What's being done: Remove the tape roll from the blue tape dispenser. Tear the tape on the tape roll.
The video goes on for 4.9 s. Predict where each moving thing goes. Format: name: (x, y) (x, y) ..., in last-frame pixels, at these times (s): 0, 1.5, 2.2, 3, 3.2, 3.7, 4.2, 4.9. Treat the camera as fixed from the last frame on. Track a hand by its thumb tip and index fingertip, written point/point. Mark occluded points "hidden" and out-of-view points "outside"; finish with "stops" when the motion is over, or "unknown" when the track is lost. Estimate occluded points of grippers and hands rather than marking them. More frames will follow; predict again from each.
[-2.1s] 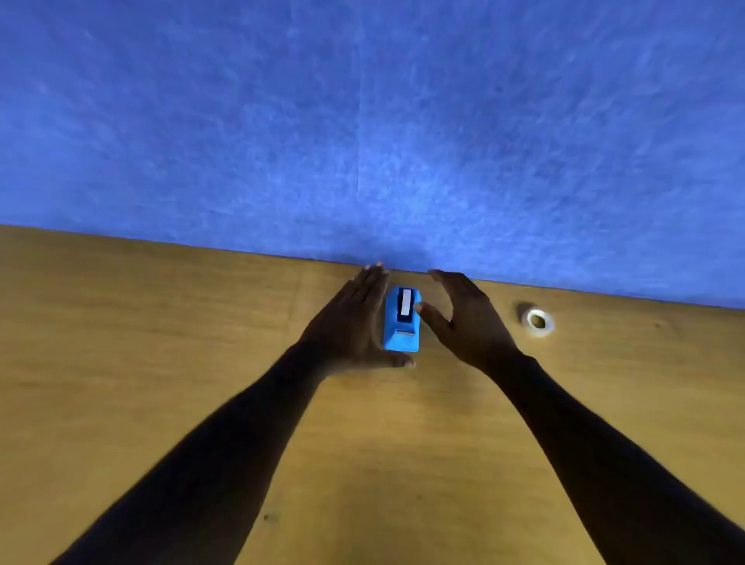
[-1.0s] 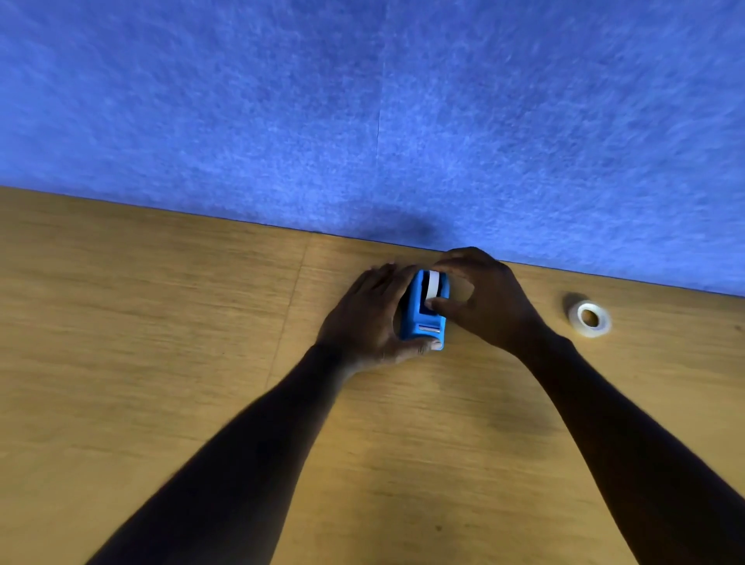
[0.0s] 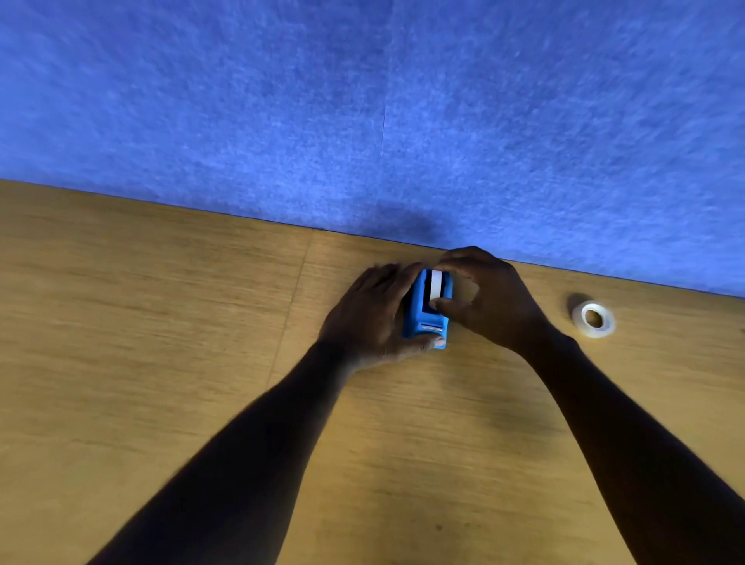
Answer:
white tape roll: (435, 285) (455, 276) (542, 259) (639, 213) (647, 219) (642, 227) (638, 222) (631, 227)
black tape spindle core: hidden (446, 277) (528, 260) (625, 217) (633, 220) (632, 227) (628, 222) (621, 227)
left hand: (440, 340)/(418, 259) (440, 340)/(413, 253) (524, 272)/(520, 240) (631, 224)/(639, 195) (642, 227)/(643, 200) (609, 227)/(643, 204) (597, 216)/(600, 195) (594, 223)/(594, 202)
right hand: (432, 303)/(430, 264) (447, 296)/(452, 257) (542, 277)/(527, 248) (630, 226)/(609, 203) (638, 228)/(615, 213) (643, 234)/(623, 209) (668, 211)/(637, 196) (636, 228)/(637, 212)

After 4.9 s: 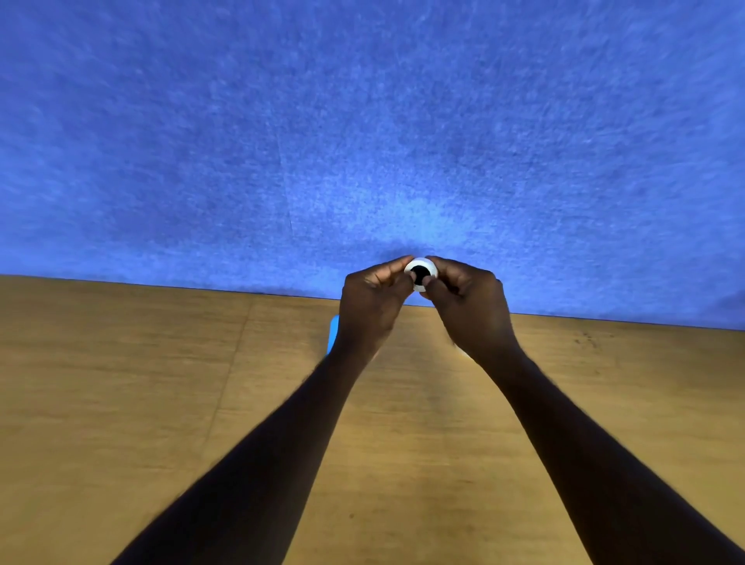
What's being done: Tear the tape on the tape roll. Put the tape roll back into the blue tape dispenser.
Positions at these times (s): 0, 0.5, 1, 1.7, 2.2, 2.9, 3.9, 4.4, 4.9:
white tape roll: (420, 274) (423, 273) (428, 284) (415, 317) (411, 325) hidden hidden hidden hidden
clear tape roll: (463, 344) (463, 344) (463, 344) (463, 344) (463, 344) hidden (465, 333) (446, 302) (439, 307)
black tape spindle core: (420, 274) (423, 277) (433, 285) (456, 292) (458, 312) (443, 313) (426, 315) (434, 305) (431, 307)
left hand: (411, 273)/(413, 260) (413, 275)/(412, 261) (419, 279)/(421, 268) (403, 308)/(407, 297) (392, 320)/(397, 314) (444, 316)/(445, 308) (425, 317)/(426, 311) (434, 306)/(432, 301) (431, 312)/(427, 299)
right hand: (426, 274)/(410, 266) (424, 280)/(418, 272) (442, 274)/(434, 274) (466, 287)/(462, 287) (467, 308)/(463, 307) (452, 315)/(447, 308) (456, 336)/(477, 317) (441, 315)/(440, 292) (436, 322)/(434, 294)

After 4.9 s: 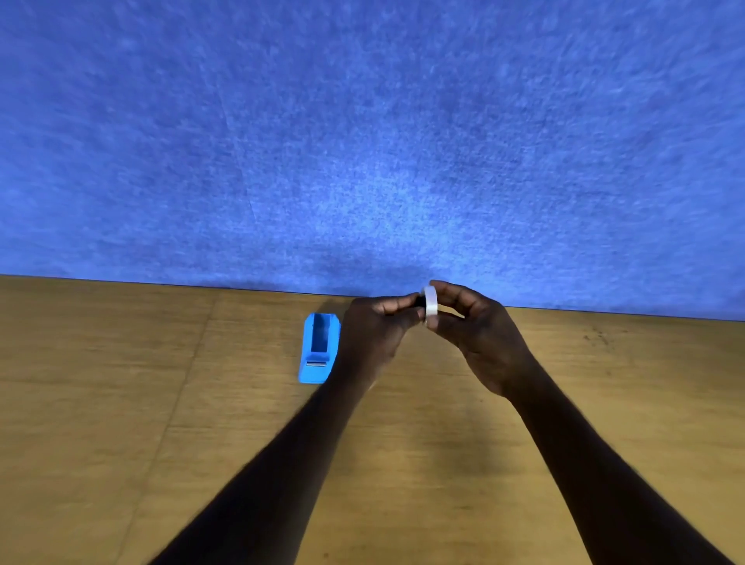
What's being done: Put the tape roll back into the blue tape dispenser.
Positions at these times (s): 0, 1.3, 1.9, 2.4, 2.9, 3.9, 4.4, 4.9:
clear tape roll: (431, 304) (379, 304) (319, 314) (313, 320) (313, 320) (315, 327) stops
black tape spindle core: (421, 303) (373, 306) (318, 316) (314, 323) hidden hidden hidden hidden
left hand: (421, 308)/(417, 293) (338, 302)/(341, 285) (335, 392)/(304, 299) (331, 382)/(311, 305) stops
right hand: (427, 321)/(425, 288) (374, 316)/(374, 290) (320, 331)/(322, 300) (316, 336)/(316, 303) (314, 338)/(318, 304) (317, 345)/(318, 310) (316, 326)/(320, 312) (320, 316)/(318, 312)

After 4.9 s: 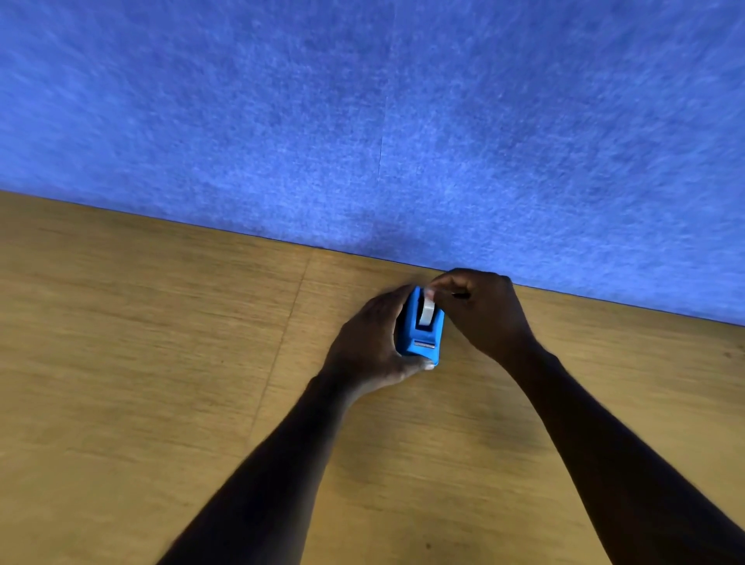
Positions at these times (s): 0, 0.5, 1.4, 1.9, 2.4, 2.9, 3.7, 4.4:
left hand: (434, 363)/(413, 281) (434, 363)/(415, 280) (435, 365)/(414, 279) (436, 365)/(413, 280) (437, 365)/(413, 279) (436, 364)/(413, 279) (436, 363)/(413, 279) (425, 317)/(420, 279)
right hand: (429, 292)/(427, 288) (426, 301)/(428, 293) (432, 295)/(427, 293) (428, 299)/(424, 295) (430, 292)/(432, 301) (432, 297)/(430, 299) (432, 294)/(434, 295) (436, 301)/(434, 304)

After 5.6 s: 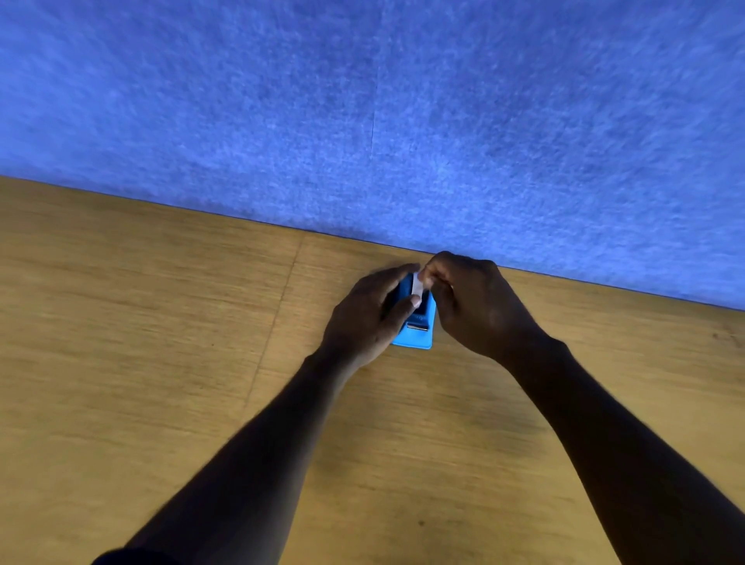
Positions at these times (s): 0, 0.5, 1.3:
left hand: (415, 293)/(414, 264) (416, 299)/(413, 261) (398, 297)/(409, 264)
right hand: (434, 277)/(427, 281) (433, 283)/(427, 286) (428, 324)/(425, 325)

